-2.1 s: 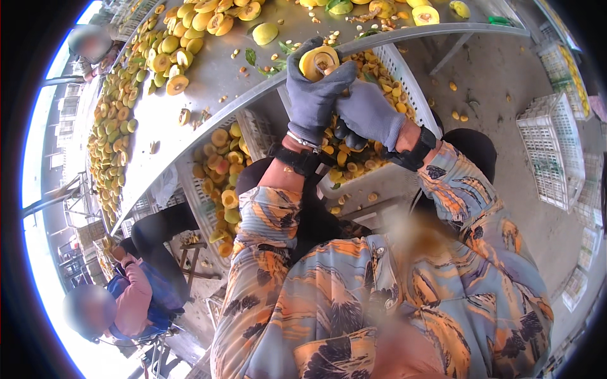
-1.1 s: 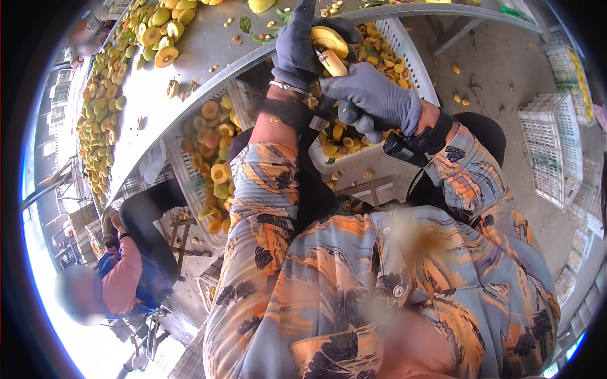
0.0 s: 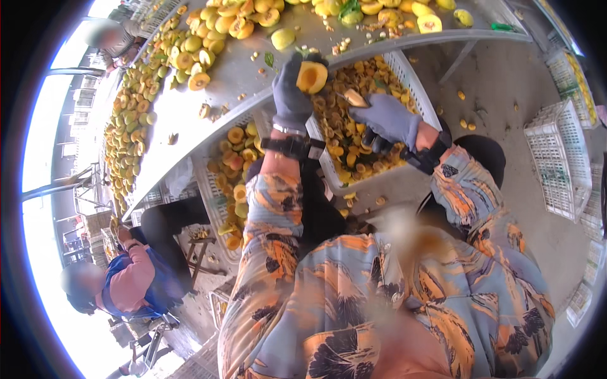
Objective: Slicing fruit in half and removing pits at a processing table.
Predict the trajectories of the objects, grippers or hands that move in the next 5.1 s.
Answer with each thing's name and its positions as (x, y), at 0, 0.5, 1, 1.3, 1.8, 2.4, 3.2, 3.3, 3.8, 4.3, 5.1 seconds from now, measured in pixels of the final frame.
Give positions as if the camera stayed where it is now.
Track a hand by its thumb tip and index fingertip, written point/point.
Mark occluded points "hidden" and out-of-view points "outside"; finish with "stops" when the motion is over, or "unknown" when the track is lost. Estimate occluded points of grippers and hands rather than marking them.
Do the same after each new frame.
wooden-handled pitting knife: (354, 98) (346, 103) (359, 84) (355, 81) (346, 76) (352, 92) (344, 91) (342, 93) (349, 94) (353, 99) (356, 97)
yellow-green peach half: (283, 39) (283, 39) (284, 31) (285, 27) (339, 65) (338, 65) (335, 74) (331, 78) (344, 78) (350, 85) (258, 113)
left hand: (299, 59)/(310, 56) (224, 201)/(223, 196) (304, 39)/(292, 24) (283, 21)/(289, 25) (335, 63)/(339, 49) (355, 73)/(344, 44) (304, 43)/(338, 51) (305, 46)/(348, 59) (349, 66)/(347, 53) (347, 56)/(361, 68) (246, 93)/(261, 78)
right hand: (349, 111)/(359, 117) (346, 114)/(354, 116) (354, 93)/(366, 90) (350, 95)/(356, 94) (342, 93)/(344, 93) (343, 102)/(350, 103) (334, 111)/(338, 126) (336, 114)/(337, 134) (344, 115)/(343, 133) (349, 119)/(346, 137) (360, 112)/(368, 115)

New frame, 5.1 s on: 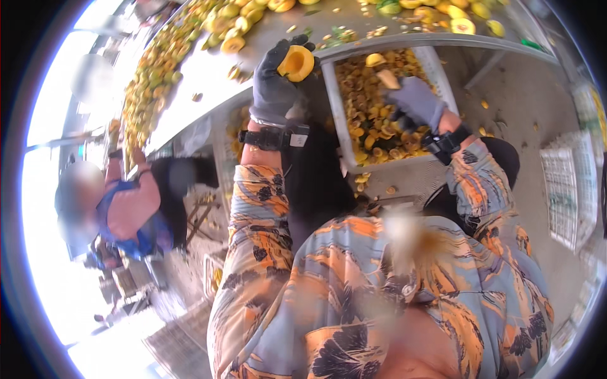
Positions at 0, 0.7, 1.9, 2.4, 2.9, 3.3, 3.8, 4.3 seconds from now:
wooden-handled pitting knife: (388, 79) (413, 93) (403, 99) (389, 75) (387, 66) (408, 46) (418, 56) (422, 36)
left hand: (283, 51)/(299, 41) (237, 164)/(237, 158) (295, 151)/(281, 130) (292, 185)/(286, 166) (274, 49)/(255, 25) outside outside outside
right hand: (390, 93)/(396, 98) (400, 101)/(407, 113) (391, 104)/(399, 117) (373, 83)/(380, 91) (383, 72)/(384, 77) (402, 49)/(399, 59) (420, 61)/(405, 62) (405, 46)/(405, 44)

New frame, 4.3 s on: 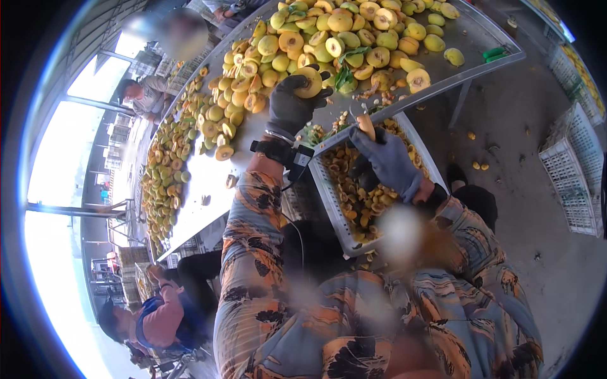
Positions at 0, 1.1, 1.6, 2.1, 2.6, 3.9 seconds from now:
wooden-handled pitting knife: (365, 125) hidden hidden (334, 170) (344, 177) (343, 171)
yellow peach half: (306, 82) (331, 164) (331, 169) (322, 159) (329, 156) (338, 159)
left hand: (302, 76)/(314, 72) (347, 180)/(338, 157) (346, 185)/(338, 166) (300, 145)/(329, 138) (348, 162)/(336, 149) (334, 147)/(345, 142)
right hand: (351, 146)/(354, 139) (341, 194)/(354, 183) (343, 198)/(349, 191) (325, 185)/(334, 187) (332, 187)/(336, 192) (336, 179)/(346, 195)

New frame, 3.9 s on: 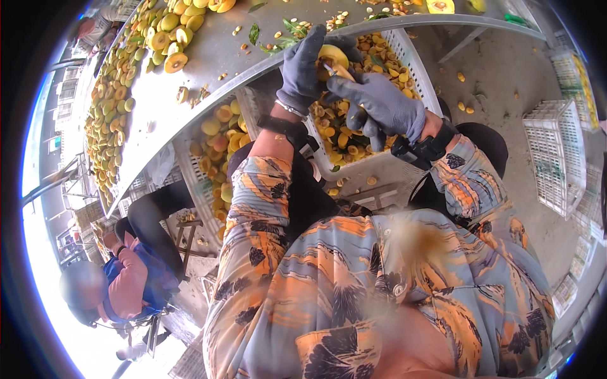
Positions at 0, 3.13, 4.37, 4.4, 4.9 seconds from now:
wooden-handled pitting knife: (340, 73) (338, 65) (328, 60) (323, 61) (335, 75)
yellow peach half: hidden outside (287, 67) (286, 69) (317, 56)
left hand: (331, 44)/(343, 42) outside (274, 51)/(299, 47) (271, 50)/(298, 47) (326, 43)/(335, 39)
right hand: (332, 81)/(337, 104) (330, 82)/(334, 79) (324, 77)/(315, 85) (320, 79)/(312, 88) (328, 89)/(337, 90)

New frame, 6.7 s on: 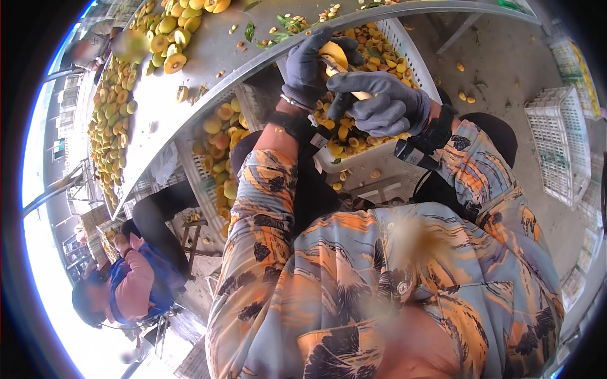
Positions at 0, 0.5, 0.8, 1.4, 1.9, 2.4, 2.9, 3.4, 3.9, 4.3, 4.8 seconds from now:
wooden-handled pitting knife: (337, 73) (336, 77) (352, 74) (345, 78) (344, 71) (342, 64) (338, 47) (334, 41) (337, 67) (332, 70) (327, 62)
yellow peach half: (333, 56) (322, 53) (296, 54) hidden hidden hidden hidden hidden hidden hidden hidden
yellow peach half: hidden hidden hidden hidden hidden (263, 1) (268, 21) (278, 37) (311, 45) stops
left hand: (321, 32)/(345, 40) (309, 36)/(319, 31) (282, 33)/(309, 29) (189, 140)/(184, 133) outside (266, 7)/outside (276, 22)/(257, 16) (265, 25)/(275, 17) (337, 47)/(319, 27) (333, 51)/(314, 27) (308, 34)/(305, 18)
right hand: (341, 84)/(328, 116) (330, 93)/(337, 121) (348, 85)/(357, 95) (341, 90)/(354, 87) (344, 91)/(356, 84) (336, 81)/(351, 77) (331, 60)/(344, 62) (321, 55)/(322, 55) (323, 73)/(333, 78) (321, 80)/(327, 78) (317, 77)/(328, 99)

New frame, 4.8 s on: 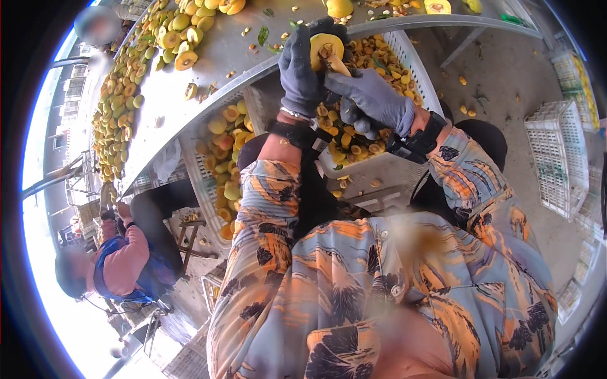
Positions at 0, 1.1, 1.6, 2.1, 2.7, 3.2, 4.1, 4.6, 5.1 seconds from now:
wooden-handled pitting knife: (338, 65) (362, 89) (357, 91) (373, 75) (368, 60) (374, 44) (351, 69) (350, 74) (347, 72)
yellow peach half: (325, 51) (319, 56) (329, 80) (219, 134) hidden hidden hidden hidden hidden
yellow peach half: hidden hidden hidden hidden hidden outside (334, 46) (334, 44) (339, 55)
left hand: (321, 38)/(319, 22) (313, 44)/(320, 34) (338, 80)/(325, 65) (223, 131)/(211, 112) (295, 15)/(296, 4) outside (354, 43)/(349, 26) (354, 50)/(345, 23) (323, 36)/(336, 35)
right hand: (327, 79)/(336, 101) (353, 97)/(364, 108) (362, 100)/(367, 106) (367, 88)/(374, 89) (358, 70)/(365, 77) (361, 53)/(362, 60) (341, 80)/(344, 82) (336, 82)/(339, 88) (335, 84)/(337, 115)

